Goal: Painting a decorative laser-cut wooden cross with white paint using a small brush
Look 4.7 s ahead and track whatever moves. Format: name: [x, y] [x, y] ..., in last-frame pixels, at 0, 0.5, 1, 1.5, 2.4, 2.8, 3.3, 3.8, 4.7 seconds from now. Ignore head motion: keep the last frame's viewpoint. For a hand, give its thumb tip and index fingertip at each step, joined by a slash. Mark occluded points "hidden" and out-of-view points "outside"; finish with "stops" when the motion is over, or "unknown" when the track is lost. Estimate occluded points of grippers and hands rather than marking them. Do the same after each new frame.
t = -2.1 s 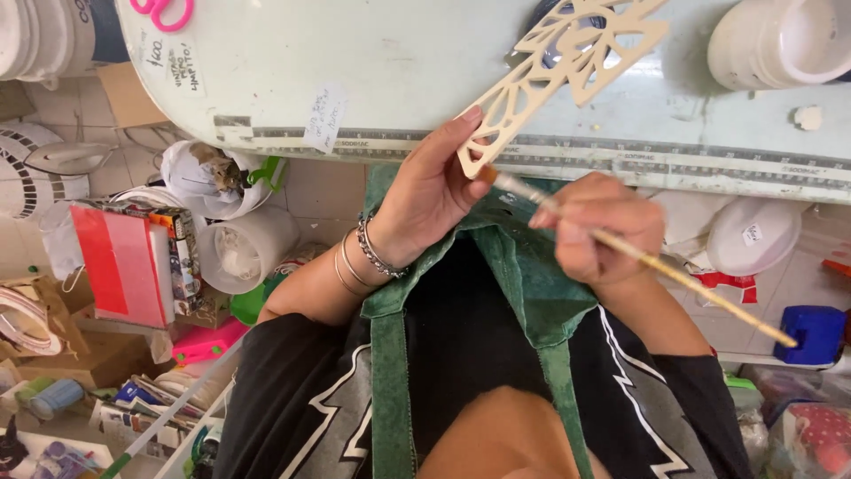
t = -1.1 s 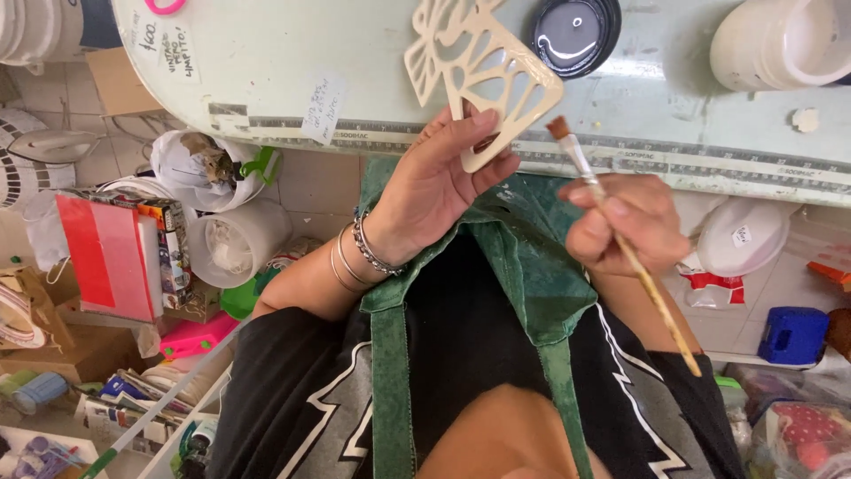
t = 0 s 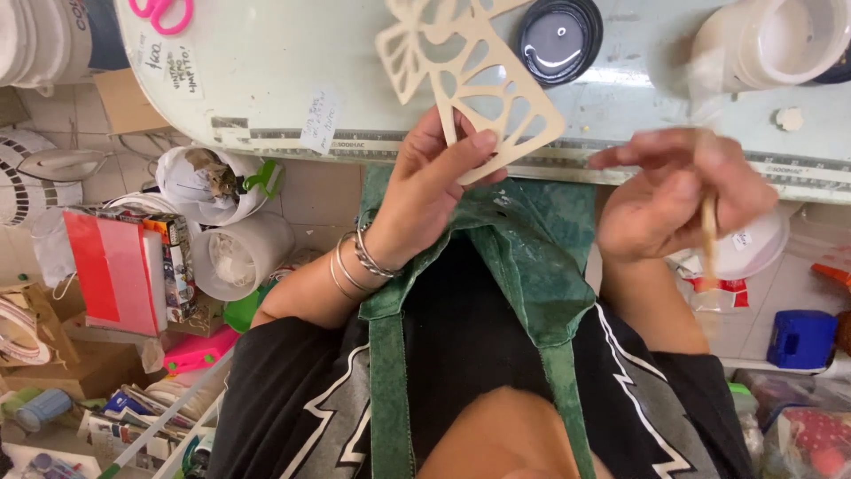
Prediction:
laser-cut wooden cross: [465, 51] [479, 83] [475, 115] [481, 115] [488, 121] [488, 119] [487, 118] [490, 116] [500, 116]
long wooden-handled paintbrush: [709, 200] [632, 163] [660, 144] [687, 187] [657, 188] [650, 191] [637, 198] [618, 230] [635, 207]
left hand: [489, 141]/[485, 140] [519, 183]/[521, 124] [333, 69]/[504, 63] [359, 83]/[499, 62] [373, 79]/[510, 69] [363, 78]/[509, 66] [364, 78]/[513, 67] [367, 76]/[521, 67] [379, 78]/[523, 72]
right hand: [678, 170]/[686, 152] [568, 145]/[612, 148] [613, 103]/[632, 79] [628, 138]/[619, 138] [587, 137]/[572, 143] [580, 145]/[569, 152] [567, 152]/[553, 174] [522, 169]/[514, 177] [547, 166]/[538, 173]

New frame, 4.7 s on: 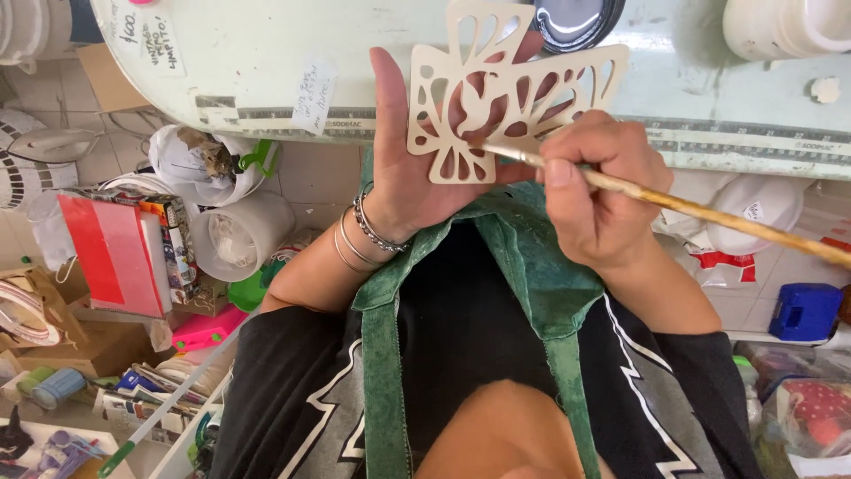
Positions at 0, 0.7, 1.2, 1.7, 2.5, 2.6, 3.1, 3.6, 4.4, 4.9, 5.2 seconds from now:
laser-cut wooden cross: [512, 97] [513, 118] [509, 130] [509, 128] [514, 134] [508, 137] [517, 138] [515, 142] [469, 129] [441, 100] [446, 97]
long wooden-handled paintbrush: [662, 200] [689, 180] [689, 247] [645, 282] [649, 268] [680, 260] [726, 207] [706, 228] [789, 168] [847, 126] [730, 163]
left hand: [375, 57]/[538, 44] [377, 74]/[541, 67] [425, 162]/[529, 80] [427, 165]/[531, 77] [394, 121]/[541, 82] [407, 140]/[532, 77] [439, 171]/[546, 84] [421, 148]/[549, 82] [316, 71]/[499, 76] [288, 71]/[467, 39] [288, 74]/[468, 35]
right hand: [565, 154]/[554, 160] [616, 129]/[596, 160] [596, 161]/[575, 175] [572, 194]/[577, 186] [582, 192]/[581, 191] [591, 175]/[586, 177] [638, 148]/[605, 157] [627, 167]/[592, 176] [805, 6]/outside [823, 23]/outside [691, 132]/[702, 128]

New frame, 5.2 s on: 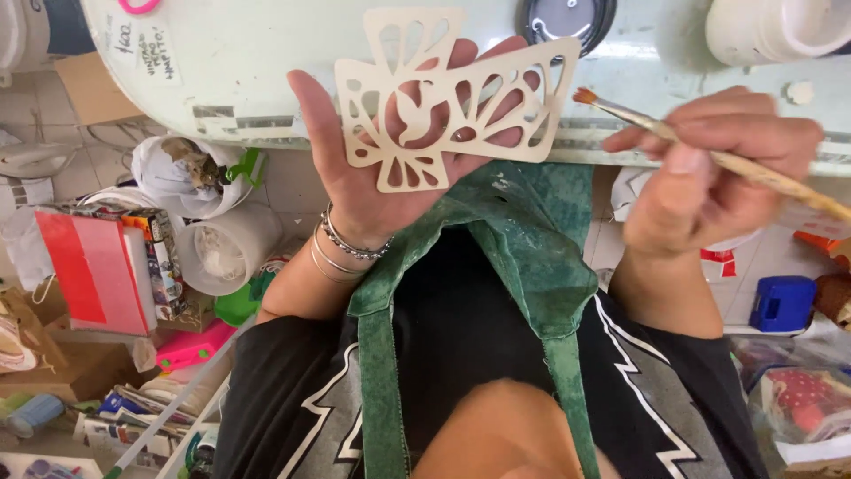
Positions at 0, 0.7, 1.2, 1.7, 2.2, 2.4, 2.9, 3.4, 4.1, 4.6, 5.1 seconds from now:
laser-cut wooden cross: [449, 104] [467, 111] [476, 113] [479, 109] [482, 103] [477, 103] [484, 95] [475, 94] [477, 101] stops
long wooden-handled paintbrush: [725, 160] [716, 167] [697, 163] [673, 212] [676, 213] [800, 177] outside outside [783, 154] [760, 147] [756, 143]
left hand: [294, 83]/[469, 44] [312, 73]/[490, 50] [327, 73]/[502, 59] [328, 71]/[506, 53] [333, 65]/[508, 48] [327, 64]/[504, 40] [339, 53]/[509, 30] [324, 55]/[497, 27] [324, 66]/[502, 33] [330, 66]/[506, 41] [327, 65]/[506, 41]
right hand: [688, 132]/[698, 128] [648, 135]/[626, 140] [611, 130]/[600, 128] [575, 166]/[559, 182] [563, 170]/[545, 178] [708, 132]/[706, 127] outside outside [753, 128]/[748, 122] [692, 120]/[679, 116] [689, 114]/[676, 111]

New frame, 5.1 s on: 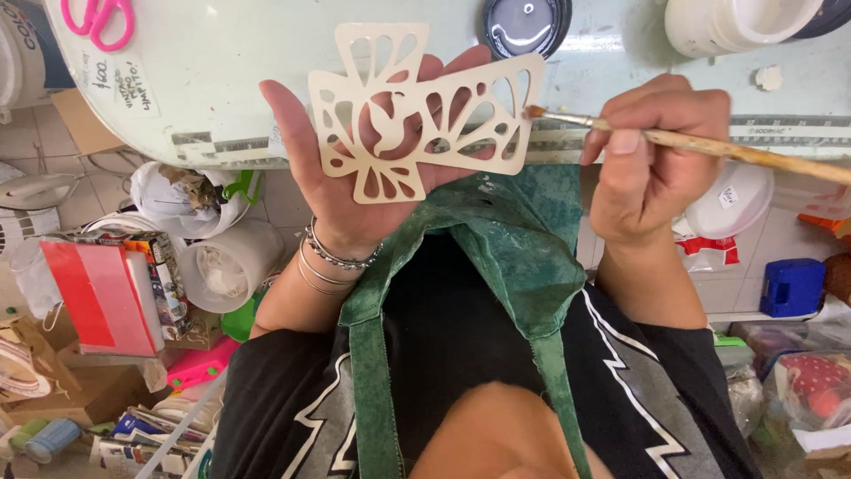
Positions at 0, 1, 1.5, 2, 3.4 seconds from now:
laser-cut wooden cross: [423, 117] [415, 109] [419, 113] [418, 111] [425, 83]
long wooden-handled paintbrush: [694, 144] [678, 174] [673, 207] [633, 249] [609, 224]
left hand: [270, 96]/[440, 61] [261, 87]/[427, 48] [271, 91]/[432, 54] [268, 101]/[426, 44] [280, 57]/[410, 7]
right hand: [627, 119]/[618, 116] [590, 136]/[581, 137] [562, 150]/[551, 161] [537, 177]/[535, 190] [519, 168]/[509, 169]

